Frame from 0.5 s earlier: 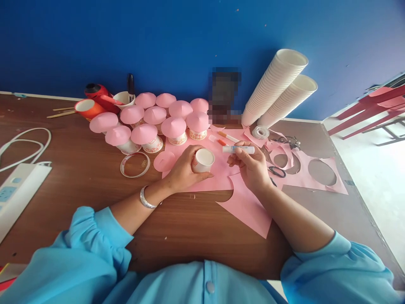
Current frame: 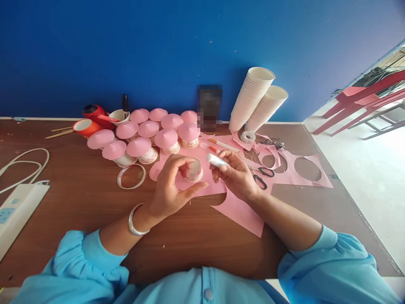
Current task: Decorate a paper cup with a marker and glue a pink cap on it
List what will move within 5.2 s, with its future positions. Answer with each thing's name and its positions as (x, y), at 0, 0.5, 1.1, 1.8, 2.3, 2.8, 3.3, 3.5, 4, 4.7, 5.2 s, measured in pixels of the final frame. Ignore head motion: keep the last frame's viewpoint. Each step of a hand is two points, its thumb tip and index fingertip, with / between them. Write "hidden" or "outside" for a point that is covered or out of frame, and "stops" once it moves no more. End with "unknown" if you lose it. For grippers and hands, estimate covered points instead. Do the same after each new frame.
white and blue glue tube: (218, 162) (202, 170) (203, 172) (201, 173) (203, 175) (218, 186) (213, 195) (219, 180) (230, 156) (222, 159) (224, 160)
left hand: (204, 180)/(195, 161) (202, 173)/(195, 171) (200, 170)/(191, 174) (203, 176)/(191, 178) (203, 179)/(191, 180) (162, 180)/(163, 167) (146, 174)/(147, 163) (149, 172)/(156, 165) (205, 141)/(204, 145) (209, 155)/(208, 159) (214, 154)/(211, 151)
right hand: (220, 166)/(219, 161) (211, 174)/(212, 171) (214, 177)/(214, 174) (211, 180)/(205, 170) (212, 182)/(210, 174) (218, 190)/(214, 191) (215, 199)/(211, 198) (220, 185)/(216, 182) (234, 161)/(230, 166) (228, 166)/(222, 158) (232, 162)/(223, 156)

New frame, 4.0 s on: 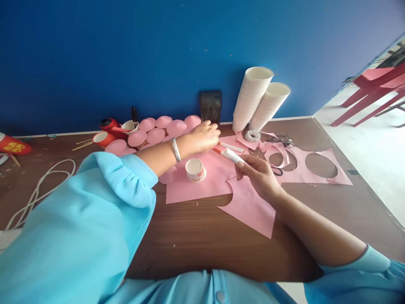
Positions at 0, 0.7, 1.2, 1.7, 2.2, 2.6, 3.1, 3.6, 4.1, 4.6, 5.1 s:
white and blue glue tube: (233, 157) (225, 161) (226, 161) (229, 157) (229, 164) (218, 180) (223, 171) (230, 138) stops
left hand: (209, 143)/(209, 148) (212, 157)/(211, 161) (216, 156)/(214, 153) (200, 109)/(212, 108) (201, 146)/(204, 135) (206, 182)/(205, 177) (194, 181)/(196, 164) (179, 176)/(183, 168) (199, 184)/(188, 159) (199, 184)/(193, 162) (200, 183)/(194, 164)
right hand: (237, 162)/(235, 167) (232, 167)/(226, 159) (235, 163)/(227, 157) (233, 161)/(227, 159) (231, 168)/(225, 163) (225, 185)/(217, 176) (228, 172)/(222, 168) (236, 140)/(232, 136) (230, 164)/(226, 160) (231, 158)/(230, 159) (222, 167)/(218, 157)

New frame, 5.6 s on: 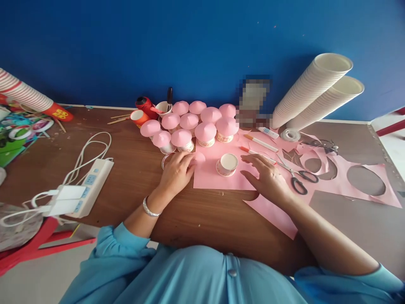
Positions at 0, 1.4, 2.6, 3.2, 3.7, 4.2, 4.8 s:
pink paper cone cap: (198, 159) (212, 186) (227, 161) stops
left hand: (194, 165)/(197, 155) (202, 174)/(212, 167) (225, 154)/(219, 153) (225, 152)/(218, 155) (225, 152)/(218, 157) (223, 152)/(217, 156) (229, 165)/(230, 145)
right hand: (244, 170)/(239, 159) (224, 189)/(216, 185) (240, 160)/(240, 158) (240, 158)/(239, 156) (240, 157)/(238, 155) (241, 157)/(240, 154) (240, 162)/(241, 156)

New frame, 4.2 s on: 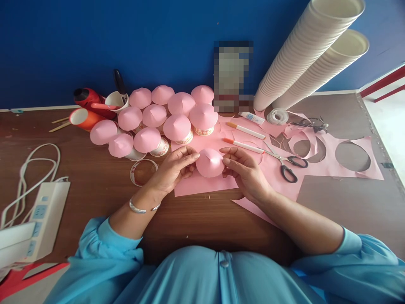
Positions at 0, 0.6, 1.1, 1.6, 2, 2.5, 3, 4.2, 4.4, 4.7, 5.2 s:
left hand: (201, 155)/(196, 158) (210, 169)/(208, 145) (201, 164)/(197, 156) (202, 165)/(194, 169) (202, 167)/(196, 169) (203, 168)/(196, 170) (203, 168)/(197, 169) (202, 179)/(192, 155) (209, 177)/(204, 150) (211, 175)/(212, 152) (212, 177)/(211, 150)
right hand: (223, 159)/(222, 152) (222, 164)/(223, 154) (221, 166)/(222, 155) (220, 169)/(222, 156) (220, 168)/(220, 157) (220, 168)/(220, 158) (220, 169)/(220, 158) (222, 168)/(221, 157) (226, 164)/(226, 149) (214, 178)/(210, 158) (216, 178)/(212, 154)

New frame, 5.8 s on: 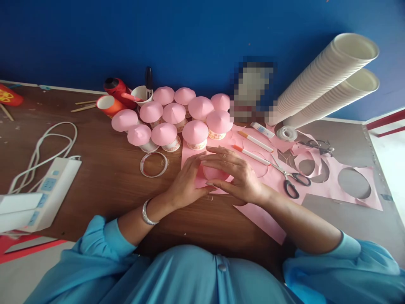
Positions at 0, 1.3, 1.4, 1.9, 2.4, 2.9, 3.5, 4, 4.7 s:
left hand: (216, 187)/(211, 158) (231, 202)/(222, 146) (231, 201)/(221, 147) (222, 183)/(219, 146) (218, 178)/(220, 148) (214, 180)/(215, 149) (215, 179)/(213, 160) (208, 178)/(210, 161) (209, 178)/(209, 167)
right hand: (207, 183)/(199, 164) (219, 179)/(223, 150) (217, 179)/(220, 152) (223, 174)/(223, 149) (221, 174)/(222, 151) (224, 175)/(226, 151) (219, 178)/(224, 149) (207, 179)/(206, 158) (207, 175)/(201, 162)

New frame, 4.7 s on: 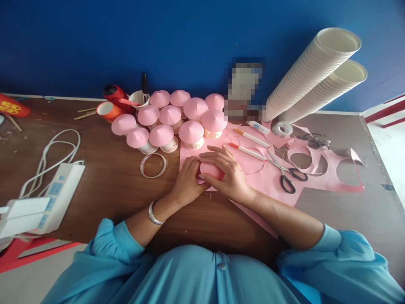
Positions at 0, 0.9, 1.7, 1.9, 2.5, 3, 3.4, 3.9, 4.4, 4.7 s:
pink paper cone cap: (211, 170) (212, 169) (217, 169) stops
left hand: (207, 176)/(207, 165) (211, 180)/(207, 159) (204, 157)/(206, 157) (209, 159)/(207, 158) (223, 203)/(216, 155) (223, 189)/(218, 148) (220, 178)/(224, 150) (222, 179)/(225, 149) (222, 180)/(225, 150) (215, 185)/(207, 146)
right hand: (203, 173)/(197, 161) (203, 179)/(199, 155) (213, 191)/(225, 154) (212, 190)/(224, 154) (215, 189)/(227, 155) (219, 185)/(231, 152) (221, 180)/(224, 152) (223, 179)/(224, 152) (226, 177)/(225, 152) (224, 182)/(228, 150)

